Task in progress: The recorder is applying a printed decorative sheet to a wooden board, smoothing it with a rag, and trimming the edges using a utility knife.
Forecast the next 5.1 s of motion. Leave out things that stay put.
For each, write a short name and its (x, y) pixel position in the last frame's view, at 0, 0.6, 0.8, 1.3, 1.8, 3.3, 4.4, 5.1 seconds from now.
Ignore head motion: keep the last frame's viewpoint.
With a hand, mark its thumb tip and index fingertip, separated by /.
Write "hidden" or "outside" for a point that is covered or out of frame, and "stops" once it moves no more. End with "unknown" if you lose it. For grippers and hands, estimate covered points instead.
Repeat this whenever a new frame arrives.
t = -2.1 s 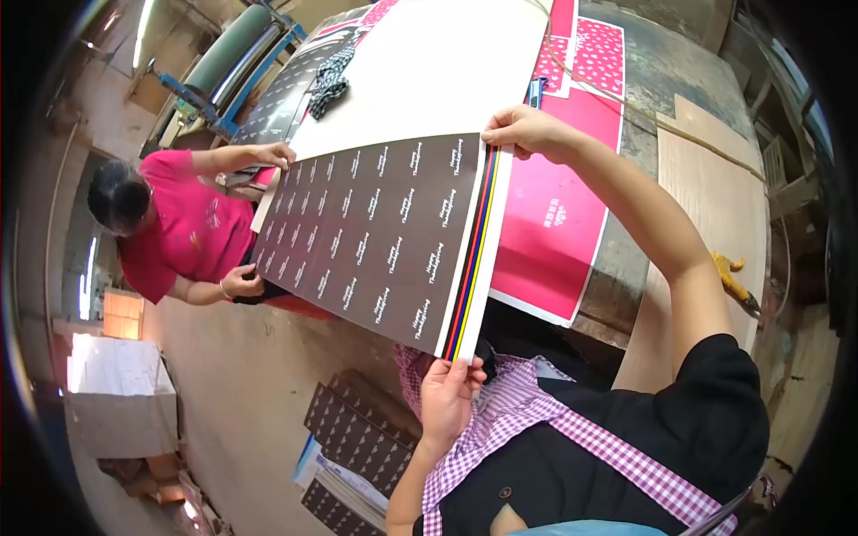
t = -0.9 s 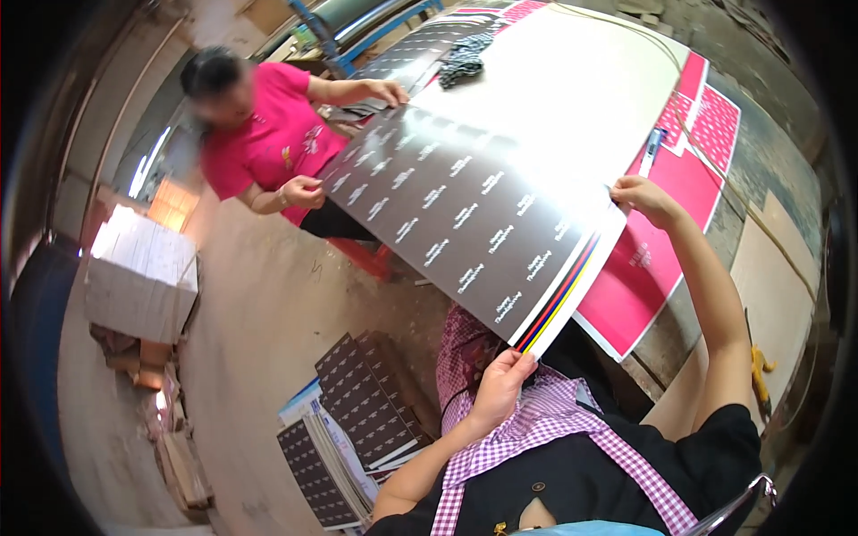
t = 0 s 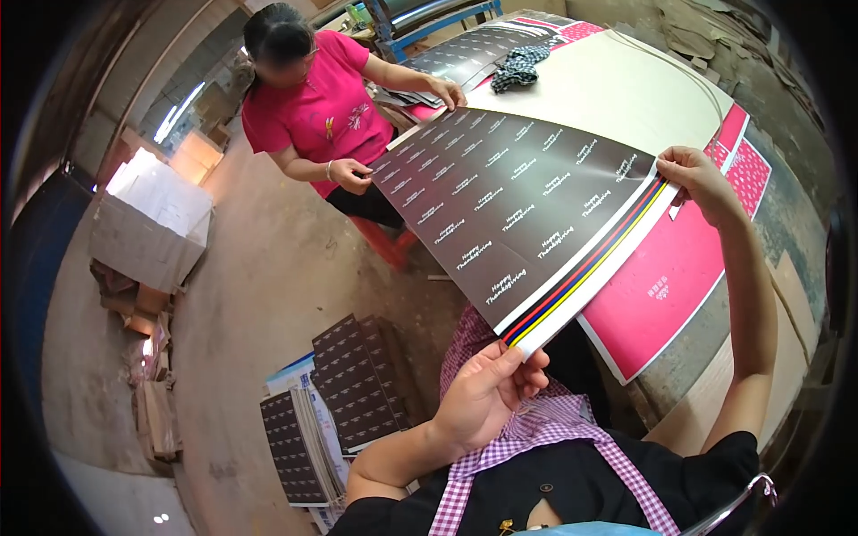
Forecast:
left hand: (510, 350)/(529, 345) (508, 340)/(524, 337) (506, 340)/(522, 338) (509, 340)/(526, 337) (512, 338)/(531, 337) (508, 333)/(527, 333) stops
right hand: (658, 161)/(658, 172) (648, 171)/(651, 183) stops

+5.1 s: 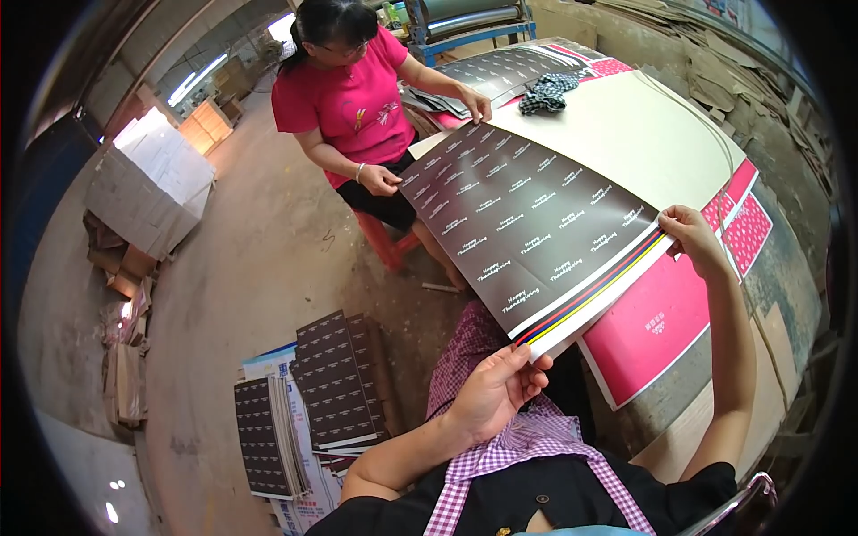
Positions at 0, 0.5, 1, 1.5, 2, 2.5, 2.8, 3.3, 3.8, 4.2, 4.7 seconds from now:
left hand: (520, 348)/(537, 350) (518, 346)/(534, 343) (523, 343)/(543, 345) (523, 327)/(547, 324) (519, 318)/(544, 321) (527, 320)/(545, 336) (530, 332)/(545, 353) (524, 319)/(544, 338) (519, 315)/(541, 332) stops
right hand: (661, 214)/(662, 225) (656, 213)/(657, 224) (658, 200)/(658, 211) (660, 183)/(661, 192) (660, 182)/(660, 187) (659, 184)/(657, 185) (656, 198)/(654, 193) (659, 196)/(658, 187) (659, 194)/(656, 191) (659, 197)/(657, 192) (658, 202)/(655, 199)

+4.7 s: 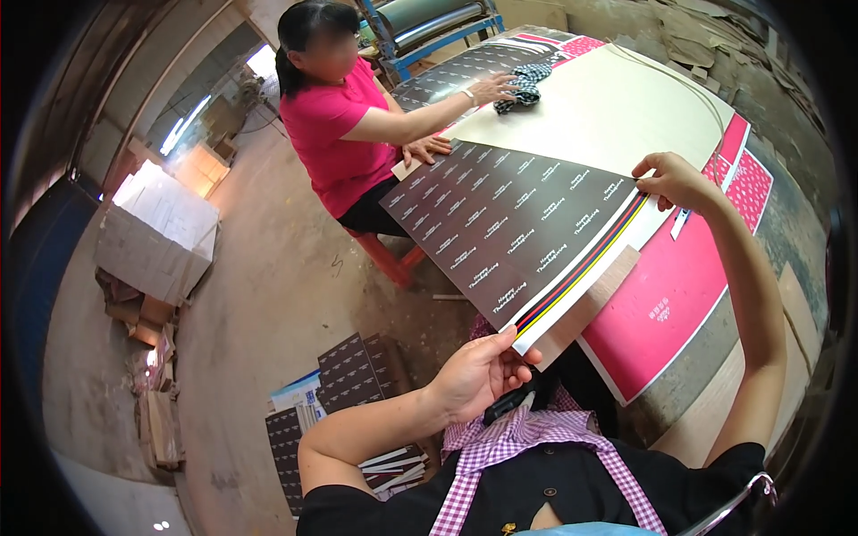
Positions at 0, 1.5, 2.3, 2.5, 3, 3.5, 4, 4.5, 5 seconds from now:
brown printed Happy Thanksgiving sheet: (503, 222) (511, 231) (515, 229) (515, 229) (515, 231) (511, 233) stops
left hand: (506, 327)/(531, 338) (501, 334)/(521, 346) (513, 340)/(532, 352) (512, 339)/(532, 352) (514, 343)/(533, 356) (510, 338)/(527, 350) (514, 339)/(531, 350) (514, 338)/(530, 349) (519, 344)/(536, 356)
right hand: (642, 185)/(639, 181) (638, 212)/(637, 212) (638, 210)/(638, 209) (638, 211)/(638, 210) (640, 213)/(639, 212) (635, 213)/(634, 211) (636, 215)/(636, 212) (631, 227)/(630, 222) (634, 230)/(634, 226)

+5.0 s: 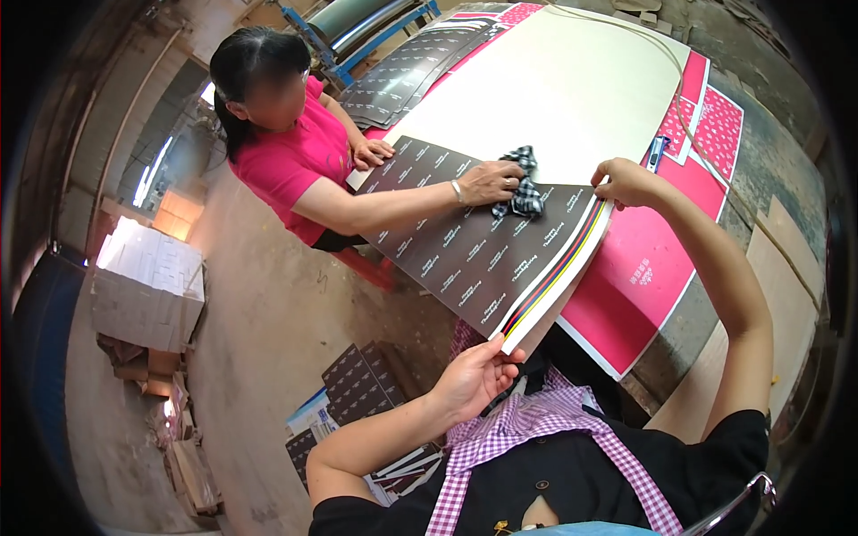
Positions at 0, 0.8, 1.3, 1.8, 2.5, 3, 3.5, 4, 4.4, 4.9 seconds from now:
brown printed Happy Thanksgiving sheet: (469, 228) (473, 234) (477, 235) (478, 238) (481, 243) (483, 235) (482, 242) stops
left hand: (495, 336)/(516, 344) (511, 348)/(529, 358) (511, 350)/(529, 362) (521, 356)/(536, 365) (522, 357)/(537, 367) (527, 368)/(537, 370) (529, 373)/(537, 374) (528, 366)/(538, 374) stops
right hand: (600, 193)/(599, 188) (609, 208)/(611, 211) (608, 212)/(614, 216) (606, 221)/(612, 225) (605, 222)/(606, 229) (606, 221)/(606, 224) (606, 221)/(609, 223) (607, 224)/(617, 234) (615, 223)/(626, 235) (618, 227)/(633, 232)

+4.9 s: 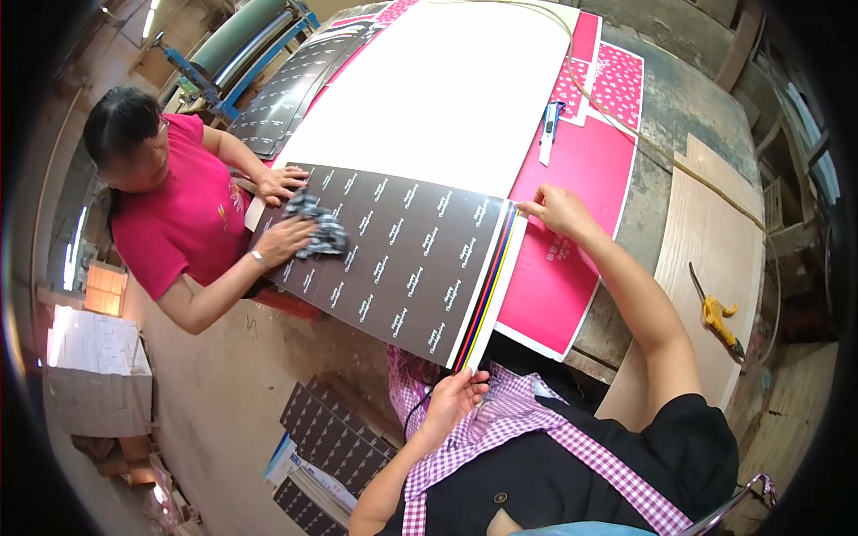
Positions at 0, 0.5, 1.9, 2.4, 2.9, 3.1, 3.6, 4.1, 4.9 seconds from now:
blue utility knife: (550, 131) (550, 131) (550, 131) (553, 124) (569, 148) (575, 188) (580, 193) (608, 195) (607, 204)
left hand: (464, 368)/(481, 371) (468, 366)/(483, 369) (483, 367)/(495, 367) (488, 371)/(492, 358) (486, 368)/(495, 360) (486, 367)/(496, 362) (485, 363)/(495, 360) (480, 356)/(491, 358) (478, 350)/(492, 352)
right hand: (526, 205)/(543, 206) (513, 204)/(541, 206) (518, 220)/(523, 178) (550, 140)/(549, 121) (572, 153)/(572, 142) (592, 171)/(581, 159) (609, 195)/(599, 182) (630, 207)/(630, 194) (618, 215)/(623, 201)

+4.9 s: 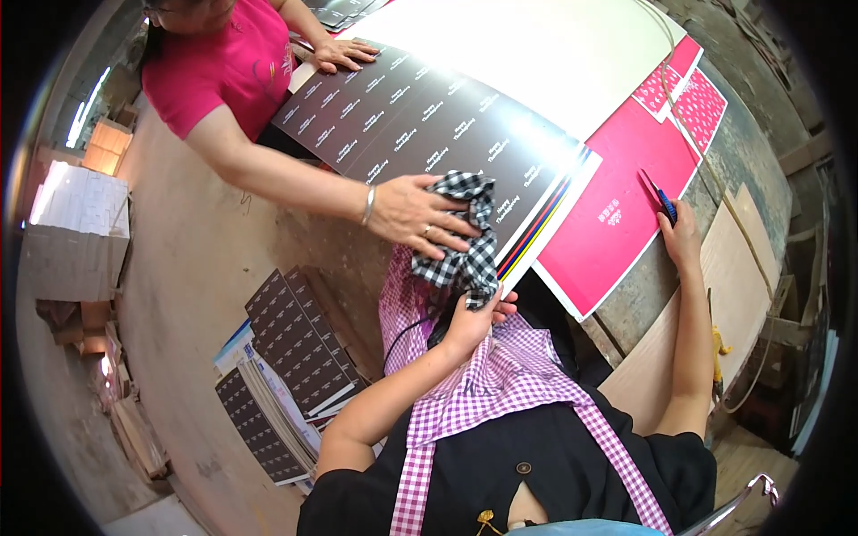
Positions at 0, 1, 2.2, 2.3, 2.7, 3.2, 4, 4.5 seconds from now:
brown printed Happy Thanksgiving sheet: (432, 147) (426, 168) (425, 167) (425, 168) (423, 169) (425, 171) stops
blue utility knife: (661, 198) (608, 225) (489, 279) (488, 281) (486, 284) (486, 287) (492, 292) (490, 295)
left hand: (498, 285)/(508, 292) (475, 291)/(493, 297) (482, 299)/(497, 304) (481, 299)/(496, 304) (479, 301)/(495, 309) (476, 303)/(494, 309) (481, 315)/(496, 320) (479, 315)/(495, 320)
right hand: (664, 214)/(672, 204) (622, 230)/(617, 209) (522, 278)/(505, 263) (520, 279)/(504, 263) (518, 282)/(502, 266) (513, 287)/(504, 272) (526, 290)/(505, 274) (517, 291)/(502, 277)

